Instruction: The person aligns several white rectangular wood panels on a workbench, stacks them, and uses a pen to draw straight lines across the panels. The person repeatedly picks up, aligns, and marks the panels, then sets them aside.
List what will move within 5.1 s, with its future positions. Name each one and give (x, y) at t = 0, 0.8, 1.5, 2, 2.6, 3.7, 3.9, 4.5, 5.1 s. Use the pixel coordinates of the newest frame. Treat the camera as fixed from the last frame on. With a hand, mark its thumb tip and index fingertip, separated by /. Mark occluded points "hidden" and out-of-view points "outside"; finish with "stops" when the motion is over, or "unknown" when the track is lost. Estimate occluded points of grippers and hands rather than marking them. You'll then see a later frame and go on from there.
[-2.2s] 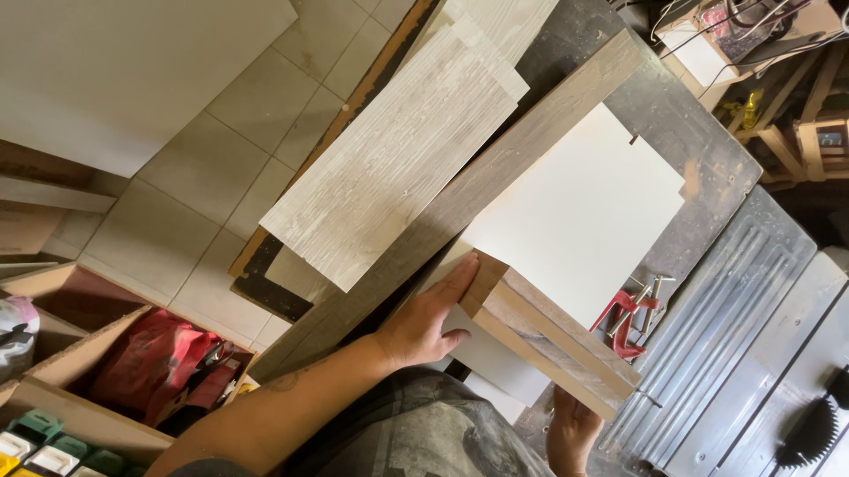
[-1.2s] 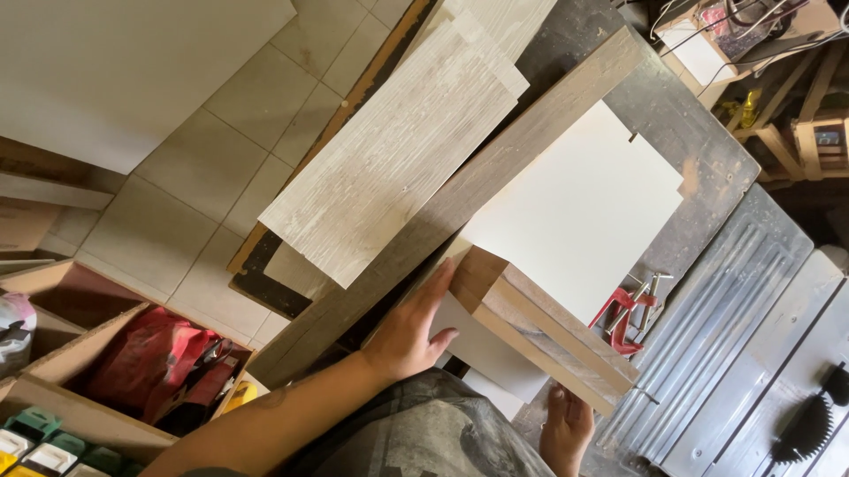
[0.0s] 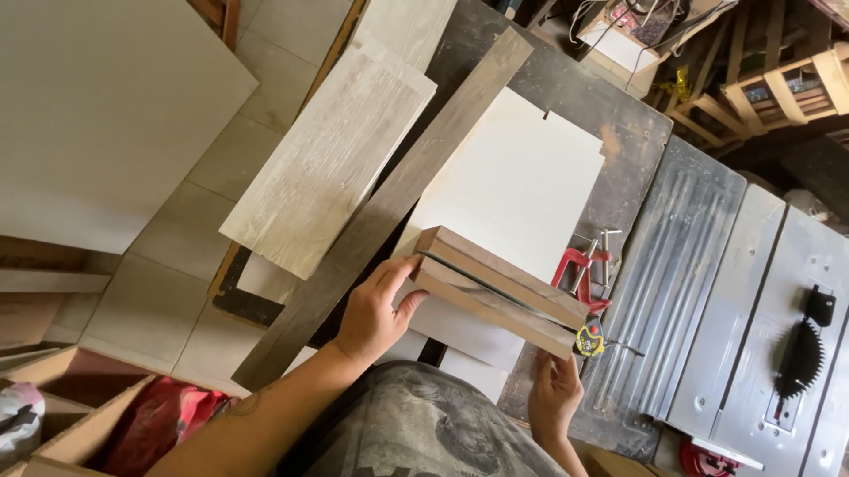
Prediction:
white rectangular wood panel: (494, 314) (485, 315) (482, 321) (475, 331) (489, 347) (484, 322) (494, 312) (497, 315) (499, 317)
left hand: (428, 293)/(418, 257) (463, 320)/(489, 313) (483, 320)/(501, 317) (486, 335)/(489, 331) (445, 349)/(437, 280) (414, 277)/(408, 244) (416, 270)/(418, 237) (423, 278)/(424, 233) (425, 277)/(423, 236)
right hand: (545, 352)/(546, 341) (547, 360)/(544, 357) (542, 368)/(549, 362) (529, 370)/(543, 359) (540, 388)/(542, 372) (513, 352)/(562, 302) (521, 340)/(567, 301) (513, 343)/(539, 312) (526, 345)/(532, 330)

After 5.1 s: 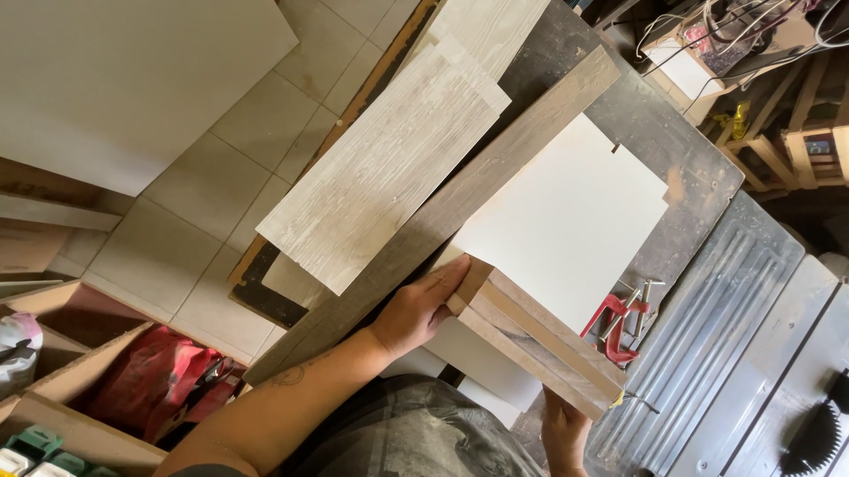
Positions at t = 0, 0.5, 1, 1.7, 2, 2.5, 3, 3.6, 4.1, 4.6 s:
white panel with dark-streaked edge: (537, 344) (539, 344) (538, 344) (529, 344) (522, 336) (521, 341) stops
white rectangular wood panel: (528, 359) (530, 358) (529, 358) (521, 358) (512, 350) stops
left hand: (462, 308)/(469, 266) (458, 305)/(462, 262) (455, 302)/(464, 262) (446, 316)/(443, 264) (441, 314)/(446, 275) (439, 316)/(439, 282) (442, 316)/(440, 282) (443, 315)/(442, 283) (441, 317)/(446, 278) (450, 315)/(449, 276)
right hand: (545, 385)/(554, 371) (550, 384)/(554, 370) (550, 385)/(551, 374) (538, 416)/(639, 352) (490, 356)/(544, 288) (493, 356)/(542, 302) stops

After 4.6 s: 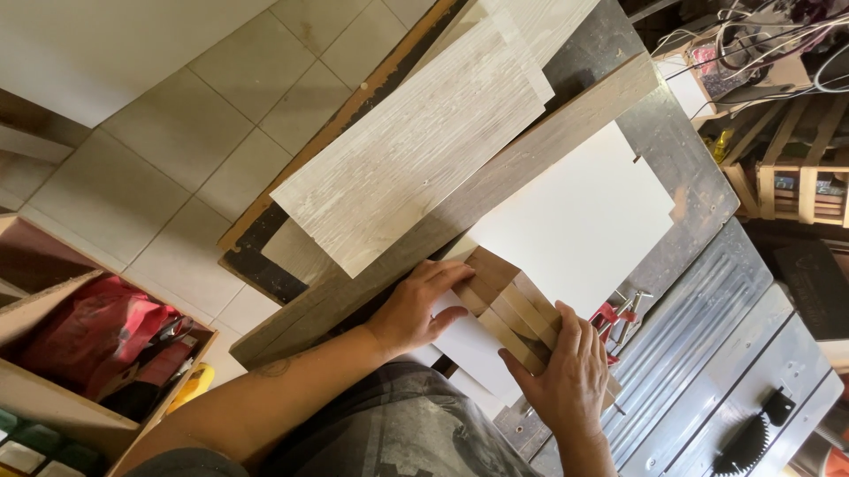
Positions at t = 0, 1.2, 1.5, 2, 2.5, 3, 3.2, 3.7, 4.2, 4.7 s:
white panel with dark-streaked edge: (535, 346) (536, 346) (535, 343) (534, 343) (534, 344) (536, 342) (538, 345) (535, 342) (535, 343) (560, 372)
white rectangular wood panel: (524, 358) (525, 357) (525, 356) (525, 356) (525, 356) (526, 355) (527, 357) (525, 355) (525, 355) (538, 376)
left hand: (470, 311)/(472, 270) (471, 311)/(478, 259) (470, 312)/(471, 259) (460, 302)/(462, 274) (460, 302)/(462, 276) (482, 329)/(483, 284) (494, 337)/(499, 274) (457, 320)/(455, 259) (512, 375)/(552, 308) (489, 310)/(551, 295)
right hand: (502, 353)/(563, 304) (501, 352)/(563, 306) (500, 352)/(561, 308) (499, 352)/(561, 308) (500, 352)/(559, 308) (499, 350)/(561, 307) (499, 350)/(560, 308) (500, 349)/(560, 307) (501, 350)/(558, 309) (528, 348)/(568, 324)

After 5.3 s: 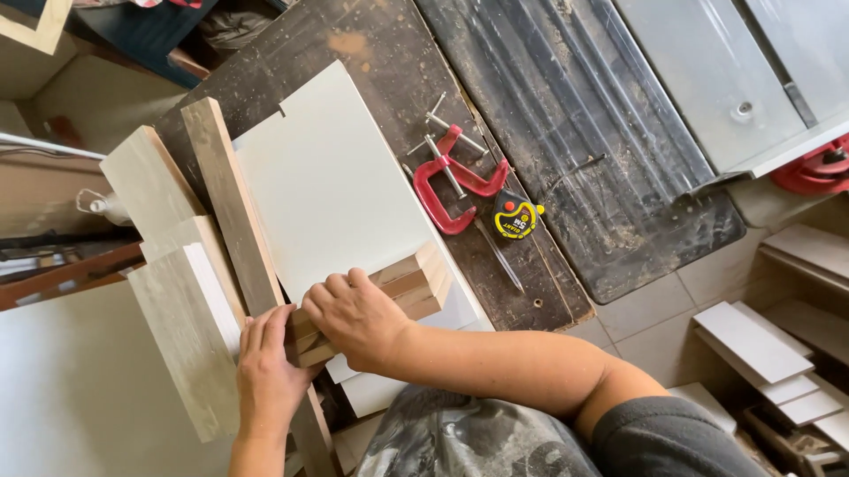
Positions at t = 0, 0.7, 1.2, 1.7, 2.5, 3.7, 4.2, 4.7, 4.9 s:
white panel with wood-grain edge: (361, 285) (350, 291) (341, 292) (313, 302) (319, 302) (324, 300) (331, 295) (332, 297) (323, 303)
white panel with plain brown edge: (366, 299) (358, 304) (352, 304) (325, 315) (332, 314) (336, 313) (340, 310) (342, 311) (334, 313)
white panel with dark-streaked edge: (371, 314) (364, 318) (358, 318) (332, 328) (339, 328) (342, 327) (346, 323) (348, 324) (340, 326)
white rectangular wood panel: (375, 329) (370, 332) (365, 332) (338, 342) (345, 342) (349, 341) (353, 336) (355, 339) (347, 339)
left hand: (320, 352)/(290, 307) (304, 353)/(291, 307) (313, 353)/(286, 305) (235, 393)/(239, 324) (256, 387)/(301, 333) (232, 409)/(252, 352) (292, 348)/(267, 320) (283, 341)/(278, 314) (273, 347)/(232, 310)
right hand: (345, 338)/(321, 305) (344, 330)/(322, 308) (334, 331)/(313, 307) (329, 337)/(309, 301) (328, 338)/(306, 302) (335, 335)/(314, 305) (340, 328)/(318, 305) (326, 338)/(301, 291) (325, 354)/(282, 288)

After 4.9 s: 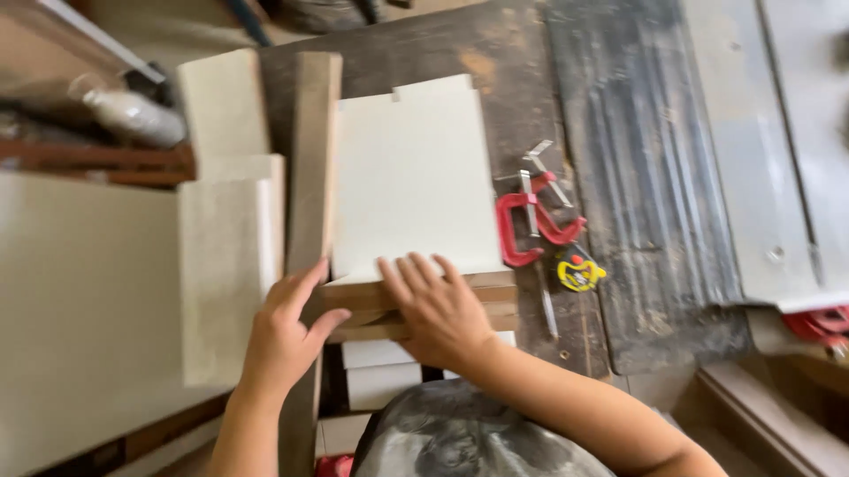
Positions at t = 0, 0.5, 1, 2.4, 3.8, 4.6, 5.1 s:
white panel with wood-grain edge: (418, 286) (401, 288) (401, 288) (402, 228) (401, 132) stops
white panel with plain brown edge: (419, 299) (403, 303) (403, 303) (409, 294) hidden (424, 197) (409, 180)
white panel with dark-streaked edge: (421, 314) (405, 318) (405, 318) (416, 315) (421, 243) (423, 188) (439, 190)
white rectangular wood panel: (422, 329) (408, 333) (408, 333) (419, 330) (432, 342) stops
left hand: (346, 312)/(325, 262) (316, 323)/(305, 283) (323, 299)/(325, 281) (316, 209)/(319, 193) (363, 331)/(351, 320) (374, 245)/(344, 206) (375, 295)/(359, 275)
right hand: (386, 336)/(379, 258) (393, 346)/(378, 291) (399, 333)/(385, 300) (475, 332)/(497, 270) (509, 262)/(523, 248) (468, 233)/(471, 179) (487, 225)/(492, 209)

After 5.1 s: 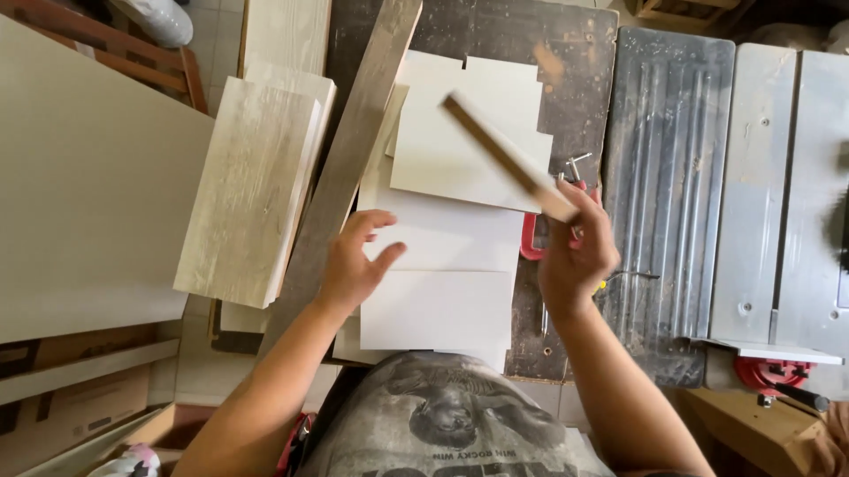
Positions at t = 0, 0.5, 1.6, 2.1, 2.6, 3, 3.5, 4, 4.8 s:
white panel with dark-streaked edge: (511, 159) (456, 267) (442, 229) stops
slim silver pen: (544, 315) (544, 315) (536, 297) (334, 303) (340, 286) (343, 281) (343, 281) (345, 278) (337, 279)
left hand: (408, 245)/(397, 221) (397, 245)/(390, 229) (407, 232)/(387, 202) (351, 305)/(346, 301) (371, 294)/(358, 268) (375, 292)/(361, 262) (375, 290)/(360, 275) stops
right hand: (550, 203)/(564, 190) (463, 303)/(458, 304) (534, 338)/(533, 336) (427, 358)/(422, 270) (418, 356)/(414, 265) stops

